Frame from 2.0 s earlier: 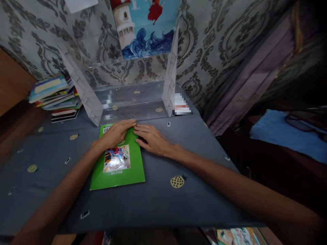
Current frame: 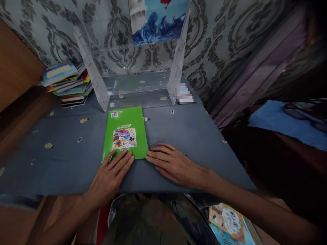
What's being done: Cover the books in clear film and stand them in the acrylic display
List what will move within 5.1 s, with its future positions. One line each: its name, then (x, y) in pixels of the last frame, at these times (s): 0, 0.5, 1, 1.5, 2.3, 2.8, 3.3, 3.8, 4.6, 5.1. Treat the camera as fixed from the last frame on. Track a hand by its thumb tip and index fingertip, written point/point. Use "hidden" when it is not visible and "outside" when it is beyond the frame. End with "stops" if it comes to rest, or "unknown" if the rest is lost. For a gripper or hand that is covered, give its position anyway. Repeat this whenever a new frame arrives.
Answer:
green Journey to the West book: (125, 133) (124, 134) (125, 134) (125, 144) (128, 167) (126, 183) (125, 115) (128, 111) (137, 140) (137, 140)
left hand: (118, 169)/(135, 158) (105, 162)/(117, 158) (107, 133)/(114, 128) (103, 145)/(115, 135) (99, 188)/(111, 167) (104, 195)/(112, 173) (109, 114)/(113, 107) (118, 112)/(117, 108) (121, 121)/(124, 119) (120, 119)/(125, 119)
right hand: (155, 167)/(142, 160) (152, 166)/(142, 160) (134, 126)/(132, 117) (133, 129)/(132, 118) (161, 208)/(142, 164) (156, 195)/(146, 177) (148, 123)/(145, 122) (146, 120)/(145, 118) (149, 121)/(151, 112) (146, 99)/(149, 106)

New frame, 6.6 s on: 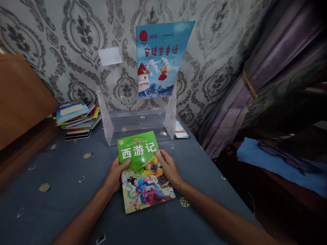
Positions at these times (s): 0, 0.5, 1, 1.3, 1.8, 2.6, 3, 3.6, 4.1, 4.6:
green Journey to the West book: (144, 171) (145, 169) (148, 164) (147, 164) (148, 159) (153, 143) (152, 146) (152, 145) (153, 144) (152, 132)
left hand: (132, 159)/(130, 153) (137, 163)/(129, 149) (137, 172)/(135, 158) (136, 173)/(136, 157) (138, 165)/(136, 151) (141, 152)/(140, 138) (140, 152)/(139, 143) (143, 153)/(140, 143) (143, 152)/(139, 144) (142, 142)/(138, 134)
right hand: (155, 151)/(152, 155) (157, 154)/(157, 160) (162, 150)/(160, 154) (163, 160)/(157, 156) (166, 157)/(160, 153) (172, 147)/(166, 141) (173, 147)/(166, 141) (173, 147)/(166, 139) (172, 146)/(165, 140) (170, 136)/(165, 130)

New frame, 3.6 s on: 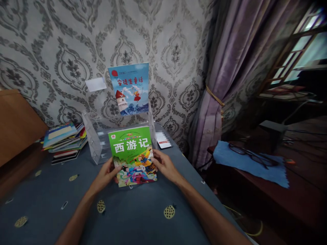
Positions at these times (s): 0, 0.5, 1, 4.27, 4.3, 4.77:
green Journey to the West book: (133, 157) (133, 157) (133, 145) (132, 101) (132, 101) (134, 106)
left hand: (123, 166)/(123, 158) (123, 165)/(122, 159) (124, 156)/(122, 149) (124, 112)/(123, 107) (124, 113)/(123, 108) (120, 110)/(118, 108)
right hand: (150, 157)/(145, 151) (149, 157)/(145, 152) (148, 147)/(145, 143) (148, 102)/(145, 102) (148, 102)/(145, 102) (148, 101)/(147, 100)

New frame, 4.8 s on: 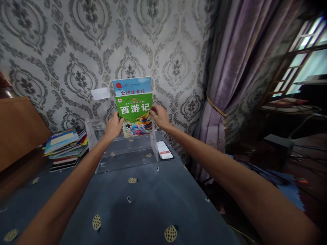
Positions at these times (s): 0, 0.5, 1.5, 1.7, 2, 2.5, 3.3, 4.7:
right hand: (150, 111)/(148, 110) (150, 113)/(147, 111) (151, 115)/(148, 113) (151, 115)/(150, 110) (151, 117)/(151, 111) (151, 119)/(151, 113) (150, 114)/(148, 110) (147, 97)/(147, 106)

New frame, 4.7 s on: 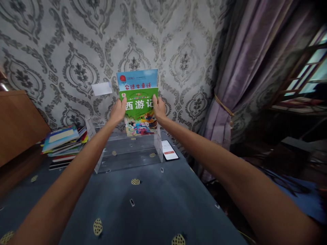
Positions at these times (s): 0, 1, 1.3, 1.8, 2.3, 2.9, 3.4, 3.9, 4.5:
left hand: (125, 96)/(127, 99) (127, 100)/(121, 97) (128, 104)/(120, 97) (124, 105)/(124, 108) (123, 101)/(124, 107) (122, 107)/(122, 109) (115, 111)/(114, 111) (97, 120)/(99, 119) (57, 146)/(60, 139)
right hand: (154, 93)/(152, 102) (154, 97)/(153, 101) (154, 101)/(153, 102) (158, 103)/(156, 105) (157, 102)/(156, 105) (156, 108)/(156, 108) (132, 143)/(132, 149) unknown

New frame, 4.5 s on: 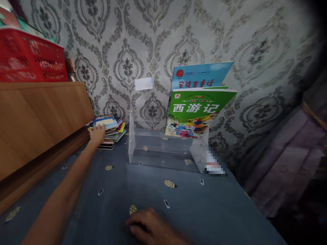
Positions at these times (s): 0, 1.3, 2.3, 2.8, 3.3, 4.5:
blue book with cream text panel: (105, 123) (101, 147) (103, 170) (119, 195) (132, 213) (147, 224)
left hand: (102, 131)/(104, 125) (96, 166)/(102, 159) (100, 156)/(98, 153) (111, 174)/(105, 171) (133, 191)/(134, 181) (144, 181)/(147, 174)
right hand: (131, 231)/(123, 226) (133, 226)/(124, 228) (132, 226)/(123, 227) (140, 216)/(133, 215) (151, 213)/(147, 207) (161, 198)/(158, 195)

